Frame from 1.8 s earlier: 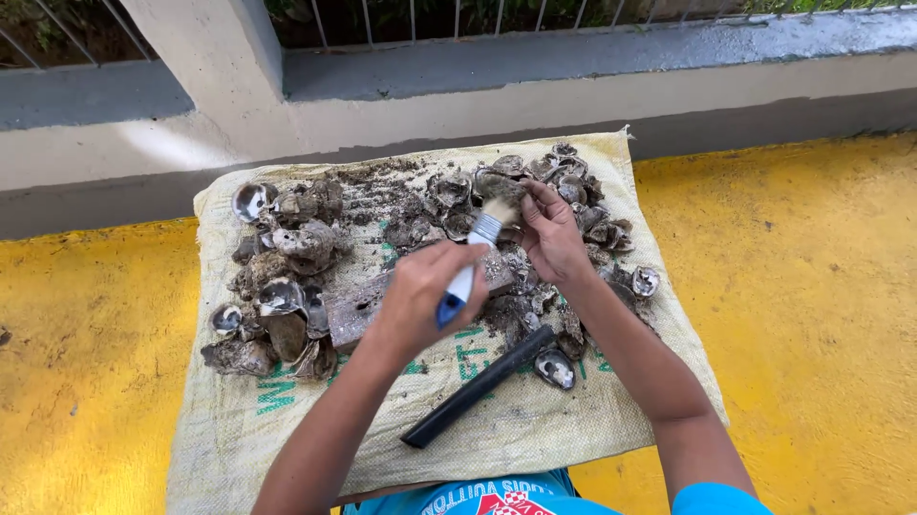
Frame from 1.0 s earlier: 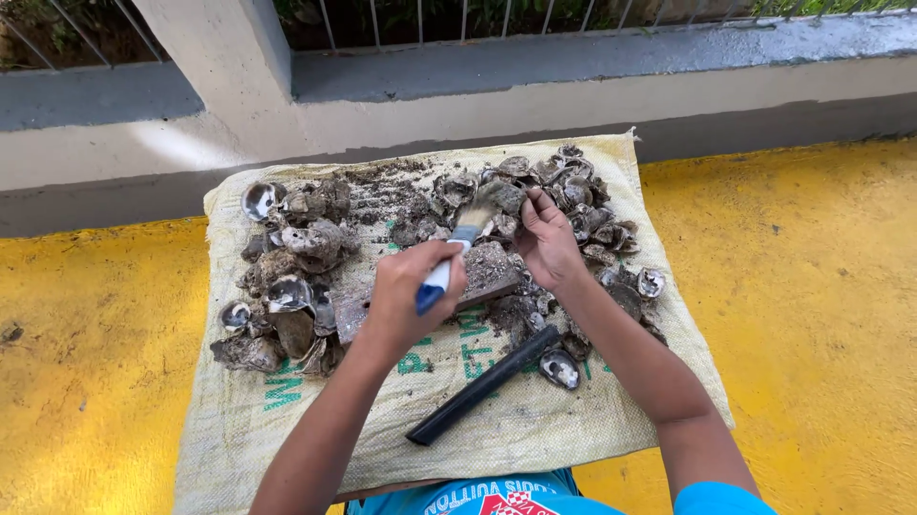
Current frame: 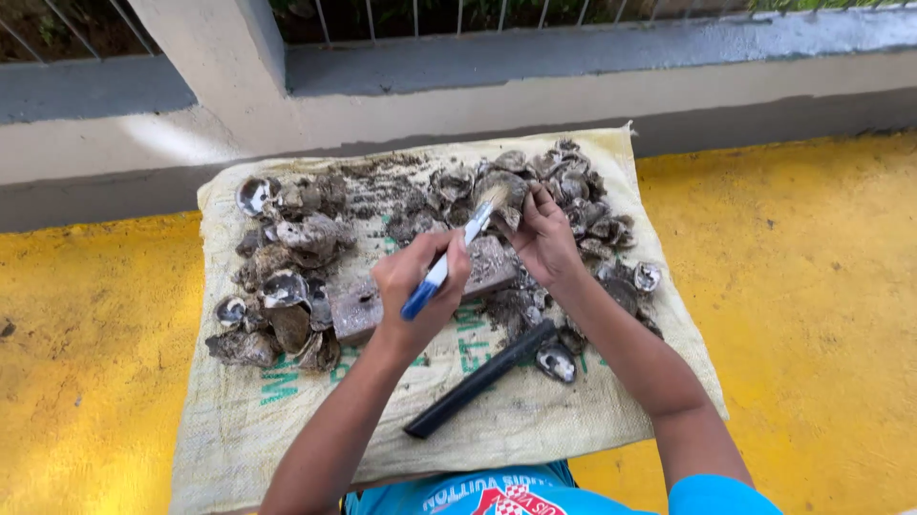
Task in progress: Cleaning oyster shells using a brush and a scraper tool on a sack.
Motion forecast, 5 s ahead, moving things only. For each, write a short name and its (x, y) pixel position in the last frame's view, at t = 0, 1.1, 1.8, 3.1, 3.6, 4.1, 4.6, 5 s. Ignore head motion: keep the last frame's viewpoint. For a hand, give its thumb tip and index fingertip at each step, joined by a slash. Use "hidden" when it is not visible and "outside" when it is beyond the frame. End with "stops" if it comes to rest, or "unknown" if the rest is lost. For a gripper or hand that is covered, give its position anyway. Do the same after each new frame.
white and blue paintbrush: (453, 253) (459, 246) (475, 256) (487, 251) (450, 241) (465, 245) (469, 248) (458, 250)
gray-brown oyster shell: (502, 197) (495, 206) (495, 222) (514, 218) (511, 214) (507, 207) (499, 213) (498, 211)
left hand: (462, 238)/(460, 236) (468, 241)/(469, 233) (485, 256)/(478, 245) (497, 247)/(489, 244) (461, 231)/(457, 228) (477, 242)/(473, 239) (481, 253)/(478, 245) (468, 251)/(466, 247)
right hand: (532, 200)/(525, 191) (521, 204)/(514, 207) (518, 203)/(497, 201) (548, 189)/(517, 196) (525, 193)/(503, 189) (530, 195)/(515, 188) (529, 195)/(511, 199) (530, 196)/(511, 201)

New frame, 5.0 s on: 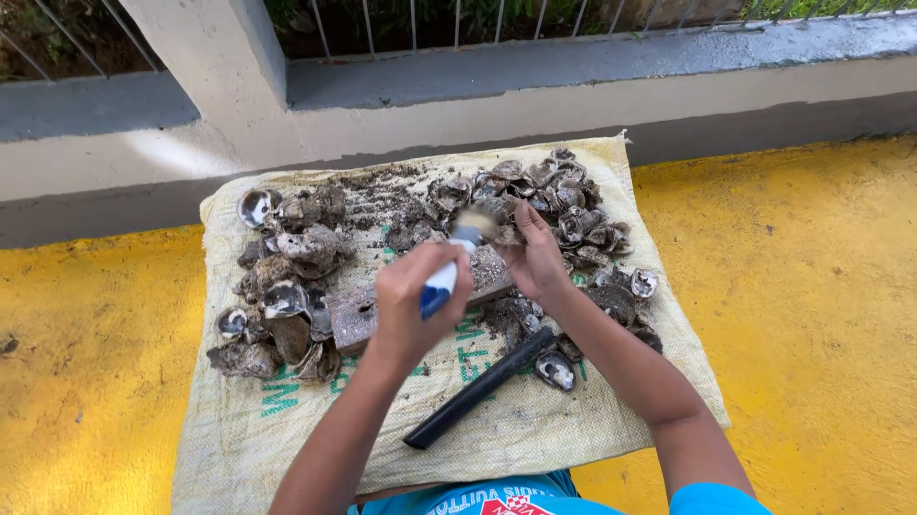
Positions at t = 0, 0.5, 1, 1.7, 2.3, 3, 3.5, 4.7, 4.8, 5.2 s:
white and blue paintbrush: (456, 257) (454, 261) (480, 275) (473, 275) (452, 272) (450, 260) (441, 269) (419, 242) (417, 237) (409, 261)
gray-brown oyster shell: (496, 219) (496, 217) (498, 218) (493, 223) (498, 215) (496, 234) (490, 240) (495, 241) (492, 238) (495, 224)
left hand: (465, 259)/(463, 255) (466, 259)/(455, 257) (491, 296)/(484, 289) (484, 284)/(482, 278) (459, 282)/(461, 269) (463, 270)/(460, 255) (451, 280)/(450, 272) (427, 233)/(428, 232) (422, 229)/(423, 230) (417, 251)/(414, 246)
right hand: (527, 204)/(509, 209) (525, 201)/(501, 205) (524, 198)/(499, 202) (518, 209)/(491, 210) (530, 204)/(505, 204) (514, 208)/(499, 216) (506, 214)/(501, 226) (496, 268)/(492, 234) (493, 268)/(486, 233) (484, 253)/(483, 214)

